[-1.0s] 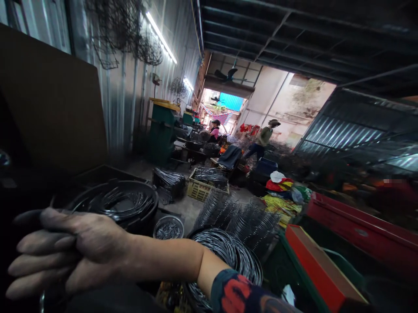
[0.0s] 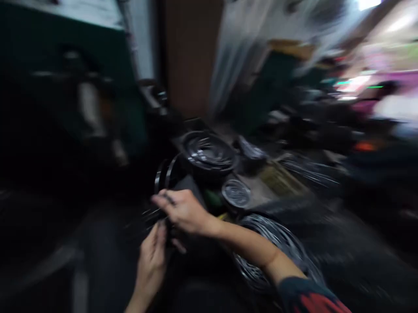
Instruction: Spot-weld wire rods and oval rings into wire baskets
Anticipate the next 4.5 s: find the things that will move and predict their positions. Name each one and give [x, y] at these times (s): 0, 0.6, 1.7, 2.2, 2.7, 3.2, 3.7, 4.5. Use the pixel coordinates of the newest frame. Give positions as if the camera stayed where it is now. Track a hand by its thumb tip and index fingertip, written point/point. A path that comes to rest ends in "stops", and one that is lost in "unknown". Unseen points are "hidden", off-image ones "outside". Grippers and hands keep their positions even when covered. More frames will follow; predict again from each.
oval wire basket: [149, 233] [134, 239] [139, 232] [156, 223] [144, 212] [144, 218] [153, 225] [157, 228]
pair of curved wire rods: [165, 178] [139, 180] [132, 195] [141, 183] [134, 180] [139, 178] [152, 150] [152, 162]
left hand: [164, 230]/[172, 237] [161, 238]/[171, 230] [137, 224]/[144, 230] [149, 242]/[134, 216] [142, 232]/[121, 207] [136, 244]/[123, 222] [137, 271]/[138, 267] [137, 285]/[143, 283]
right hand: [149, 201]/[155, 213] [134, 186]/[138, 204] [128, 218]/[133, 214] [130, 189]/[137, 191] [125, 184]/[134, 185] [132, 182]/[139, 184] [152, 158]/[153, 160] [153, 175]/[154, 176]

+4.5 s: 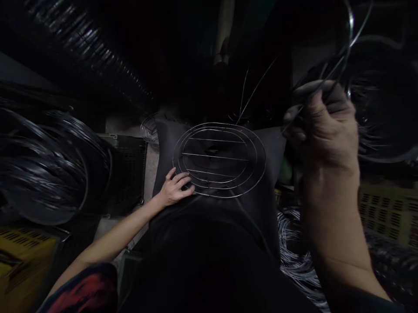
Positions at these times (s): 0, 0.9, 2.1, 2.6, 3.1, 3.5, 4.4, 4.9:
oval wire basket: [219, 160] [212, 139] [204, 168] [213, 162] [225, 164] [220, 161] [242, 113] [233, 103]
pair of curved wire rods: [346, 48] [273, 114] [298, 136] [271, 122] [271, 122] [265, 110] [264, 37] [241, 45]
left hand: [189, 187]/[194, 190] [169, 150]/[171, 140] [211, 133]/[220, 129] [220, 133]/[228, 131] [202, 171]/[215, 154] [201, 178]/[207, 171] [220, 124]/[213, 79] [215, 116]/[204, 60]
right hand: [310, 92]/[297, 95] [259, 120]/[258, 127] [287, 144]/[281, 147] [264, 128]/[260, 135] [263, 125]/[260, 133] [252, 117]/[251, 123] [251, 28]/[254, 39] outside/[246, 19]

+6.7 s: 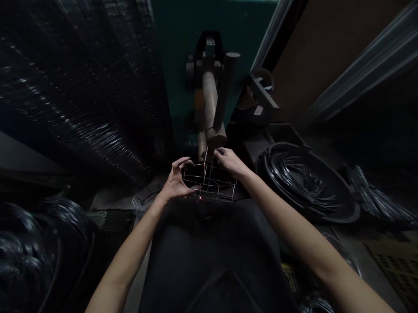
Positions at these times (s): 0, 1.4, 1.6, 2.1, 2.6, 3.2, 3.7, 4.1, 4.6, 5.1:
oval wire basket: [210, 182] [203, 179] [203, 177] [211, 218] [220, 295] [213, 237] [217, 240] [219, 231] [226, 211] [220, 188]
pair of curved wire rods: [209, 162] [201, 159] [201, 160] [210, 169] [224, 198] [224, 182] [227, 183] [232, 190] [229, 162] [222, 151]
left hand: [201, 188]/[186, 159] [193, 185]/[175, 155] [191, 184]/[177, 152] [193, 228]/[191, 213] [194, 258]/[190, 231] [241, 209]/[241, 200] [241, 193]/[236, 198] [209, 253]/[215, 234] [216, 219]/[200, 193] [210, 196]/[192, 168]
right hand: [210, 146]/[213, 152] [201, 149]/[208, 147] [203, 145]/[208, 144] [216, 158]/[214, 164] [247, 232]/[241, 226] [215, 170]/[210, 168] [221, 236]/[216, 226] [227, 222]/[227, 216] [215, 177]/[220, 176] [208, 157]/[215, 156]

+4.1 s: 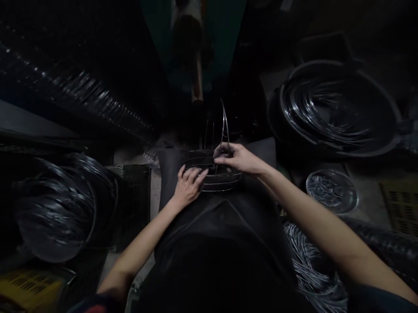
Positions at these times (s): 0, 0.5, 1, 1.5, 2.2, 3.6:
oval wire basket: [214, 171] [217, 149] [209, 126] [203, 119] [202, 121] [211, 124]
pair of curved wire rods: [223, 126] [219, 87] [210, 73] [202, 87] [201, 91] [225, 82]
left hand: [205, 188]/[209, 174] [207, 159]/[185, 132] [201, 136]/[174, 103] [197, 125]/[169, 88] [190, 126]/[159, 89] [185, 141]/[189, 124]
right hand: [215, 159]/[219, 155] [200, 111]/[209, 110] [191, 85]/[203, 86] [187, 78]/[201, 78] [193, 65]/[203, 71] [208, 108]/[207, 115]

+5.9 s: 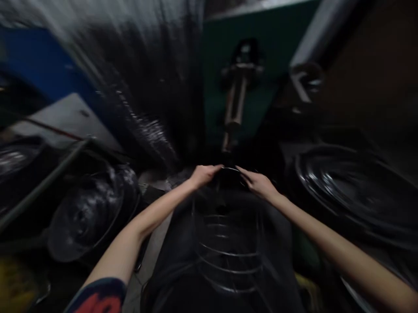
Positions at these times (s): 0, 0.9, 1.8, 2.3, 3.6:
oval wire basket: [229, 252] [232, 261] [231, 247] [238, 248] [221, 204]
pair of curved wire rods: [229, 169] [232, 154] [232, 149] [236, 149] [267, 138]
right hand: [245, 178]/[237, 170] [248, 164]/[243, 155] [245, 156]/[242, 152] [249, 155]/[249, 158] [295, 172]/[284, 169]

